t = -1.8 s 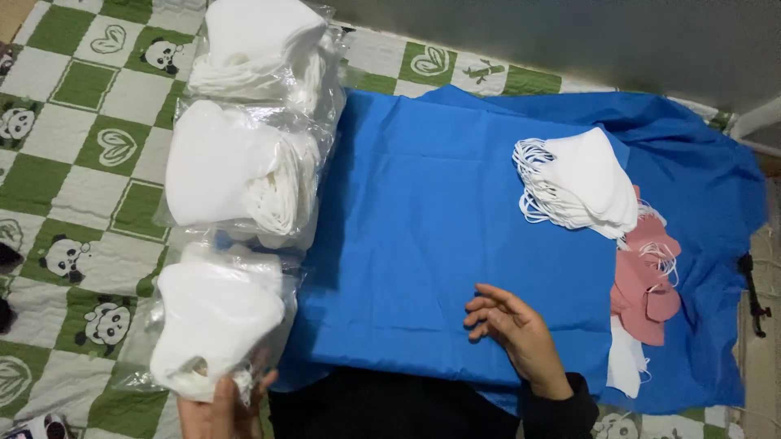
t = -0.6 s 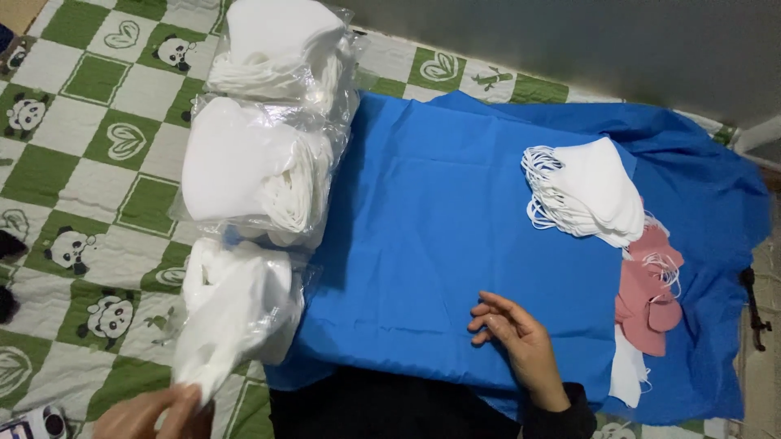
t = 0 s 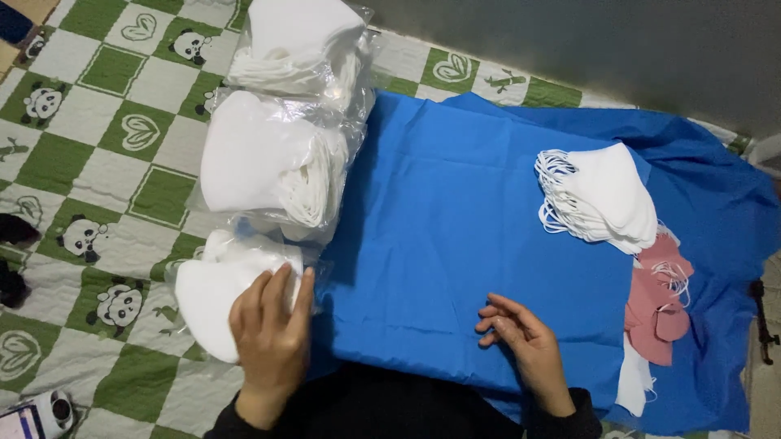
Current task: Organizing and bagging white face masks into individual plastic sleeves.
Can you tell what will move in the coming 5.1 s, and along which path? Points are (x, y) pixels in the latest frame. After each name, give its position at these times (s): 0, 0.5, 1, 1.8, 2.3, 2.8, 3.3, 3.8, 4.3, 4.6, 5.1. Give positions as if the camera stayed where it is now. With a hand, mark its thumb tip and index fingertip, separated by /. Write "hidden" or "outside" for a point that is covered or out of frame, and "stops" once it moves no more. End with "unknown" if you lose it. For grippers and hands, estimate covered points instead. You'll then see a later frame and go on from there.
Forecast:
clear plastic sleeve of white masks: (236, 305) (244, 284) stops
white face mask: (608, 185) (608, 185) (608, 185) (602, 169) (552, 175) (501, 186) (519, 180) stops
white face mask: hidden hidden hidden hidden (615, 170) (615, 170) (615, 170) (615, 170) (609, 168) (619, 157) (516, 176)
left hand: (298, 298)/(309, 270) (293, 334)/(296, 326) (342, 369)/(344, 353) (486, 203)/(496, 191) (479, 178)/(458, 139) (445, 170)/(444, 162) (454, 178)/(450, 166) (454, 177)/(451, 167) (452, 176)/(451, 166) (462, 171)/(458, 156) (465, 180)/(462, 146)
right hand: (498, 320)/(489, 296) (498, 323)/(491, 299) (531, 310)/(529, 285) (604, 188)/(633, 175) (552, 205)/(597, 164) (491, 221)/(496, 198) (631, 200)/(641, 188) (600, 197)/(636, 181) (602, 201)/(641, 175) (612, 201)/(641, 163) (538, 208)/(537, 181)

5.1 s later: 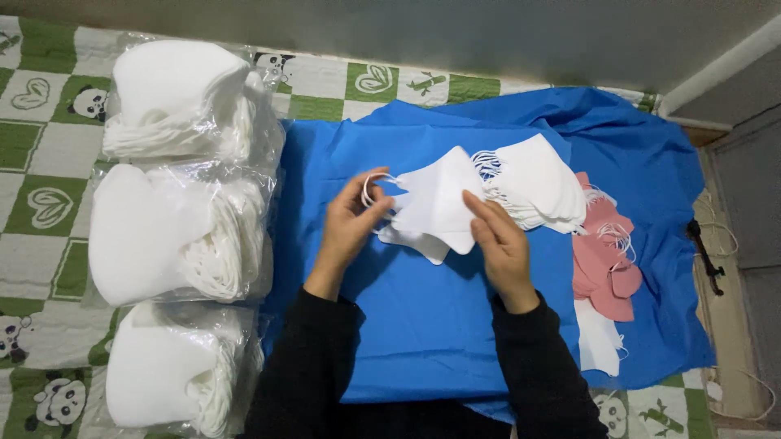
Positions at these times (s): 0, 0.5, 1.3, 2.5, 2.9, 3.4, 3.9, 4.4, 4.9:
white face mask: (436, 201) (421, 217) (419, 227) (426, 217) (426, 217) (426, 217) (426, 217) hidden hidden
white face mask: (535, 174) (535, 174) (535, 174) (535, 174) (535, 174) (533, 174) (501, 188) (434, 207) (429, 212)
left hand: (396, 205)/(386, 170) (364, 213)/(379, 189) (382, 217)/(387, 205) (404, 246)/(405, 205) (416, 236)/(401, 195) (412, 230)/(401, 195) (416, 223)/(392, 171) (373, 212)/(372, 195) (367, 220)/(376, 192)
right hand: (471, 223)/(465, 195) (443, 231)/(440, 208) (442, 246)/(443, 212) (552, 193)/(566, 177) (536, 197)/(567, 180) (539, 197)/(561, 178) (522, 215)/(536, 200) (450, 240)/(446, 200) (446, 248)/(446, 209)

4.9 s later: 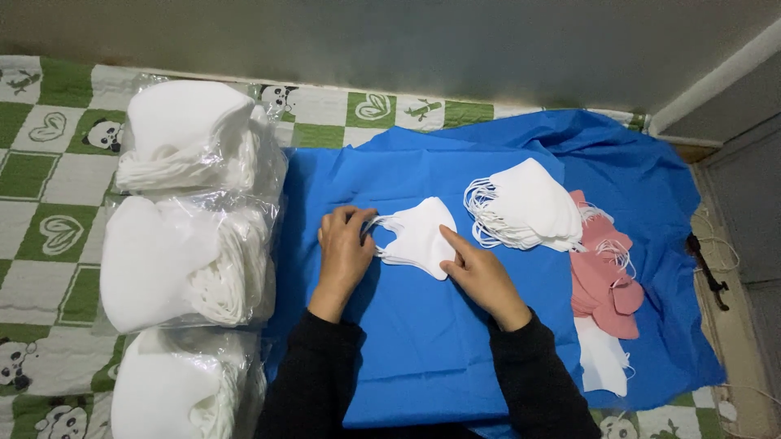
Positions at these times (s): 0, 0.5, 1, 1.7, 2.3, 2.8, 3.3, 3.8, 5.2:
white face mask: (420, 235) (418, 238) (416, 239) (407, 254) (407, 254) (407, 254) hidden hidden hidden
white face mask: (531, 196) (531, 196) (531, 196) (531, 196) (523, 200) (426, 229) (414, 240) (415, 240) (427, 270)
white face mask: hidden hidden hidden hidden hidden (531, 200) (531, 200) (531, 200) (438, 229)
left hand: (366, 241)/(374, 214) (386, 237)/(389, 221) (389, 234)/(387, 216) (388, 231)/(388, 218) (398, 231)/(389, 207) (399, 238)/(392, 207) (376, 231)/(375, 216) (369, 232)/(376, 223) (416, 251)/(386, 195)
right hand: (444, 267)/(442, 228) (444, 267)/(442, 231) (443, 265)/(452, 227) (532, 215)/(566, 198) (554, 216)/(558, 213) (470, 243)/(475, 209) (447, 251)/(447, 224) (444, 255)/(445, 226) (477, 247)/(479, 233)

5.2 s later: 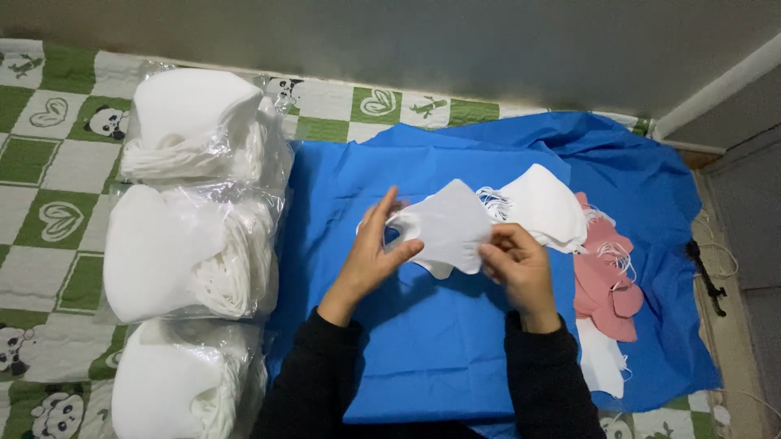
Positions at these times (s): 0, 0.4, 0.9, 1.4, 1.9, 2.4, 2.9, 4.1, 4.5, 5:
white face mask: (445, 226) (424, 233) (420, 237) (420, 235) (421, 233) (421, 232) (424, 233) (424, 233) hidden hidden
white face mask: (539, 201) (539, 201) (539, 201) (539, 201) (539, 201) (539, 201) (539, 201) (530, 205) (444, 229) (422, 233)
left hand: (424, 247)/(395, 190) (377, 229)/(381, 214) (381, 233)/(385, 216) (380, 227)/(388, 215) (389, 234)/(391, 205) (395, 236)/(404, 216) (397, 232)/(399, 206) (401, 225)/(399, 202) (409, 245)/(397, 193) (376, 236)/(378, 215)
right hand: (484, 245)/(486, 231) (456, 253)/(456, 217) (448, 259)/(450, 226) (450, 254)/(452, 222) (424, 281)/(454, 213) (433, 268)/(449, 216) (537, 218)/(566, 195) (557, 221)/(560, 204) (479, 253)/(483, 226) (453, 244)/(451, 222)

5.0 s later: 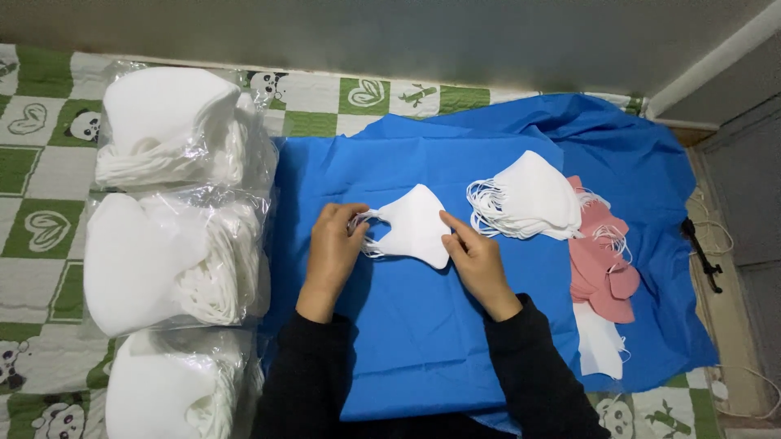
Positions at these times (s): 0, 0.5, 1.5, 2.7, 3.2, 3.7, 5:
white face mask: (531, 188) (531, 188) (531, 188) (484, 207) (424, 221) (413, 226) (416, 234)
left hand: (367, 230)/(368, 209) (357, 226)/(365, 215) (372, 221)/(369, 201) (418, 235)/(383, 177) (378, 223)/(372, 197) (363, 224)/(368, 212) (375, 223)/(379, 202)
right hand: (445, 236)/(442, 213) (443, 241)/(443, 213) (540, 207)/(572, 185) (510, 228)/(517, 208) (453, 236)/(455, 202) (439, 241)/(441, 213) (547, 203)/(570, 184)

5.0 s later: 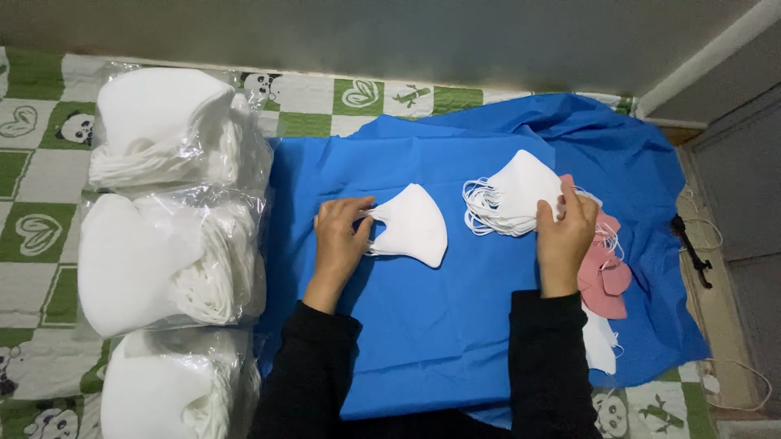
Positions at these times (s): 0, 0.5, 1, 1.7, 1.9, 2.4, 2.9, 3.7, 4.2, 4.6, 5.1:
white face mask: (522, 187) (527, 185) (525, 189) (433, 219) (420, 222) (408, 226) (406, 224) (410, 224) (410, 224) (410, 224) hidden
white face mask: hidden hidden hidden (527, 188) (527, 188) (527, 188) (527, 188) (527, 189) (522, 190) (462, 218) (416, 220)
left hand: (371, 223)/(375, 202) (371, 219)/(374, 200) (375, 223)/(373, 198) (400, 230)/(387, 199) (371, 217)/(366, 207) (364, 220)/(364, 212) (360, 221)/(366, 212) (363, 214)/(361, 197) (368, 212)/(366, 195) (416, 241)/(383, 182) (370, 218)/(370, 208)
right hand: (540, 202)/(563, 183) (531, 204)/(567, 181) (546, 192)/(550, 192) (473, 225)/(476, 210) (456, 228)/(460, 199) (442, 229)/(438, 207) (437, 231)/(435, 212) (529, 207)/(569, 186) (539, 198)/(541, 199) (502, 238)/(502, 229) (453, 231)/(452, 203)

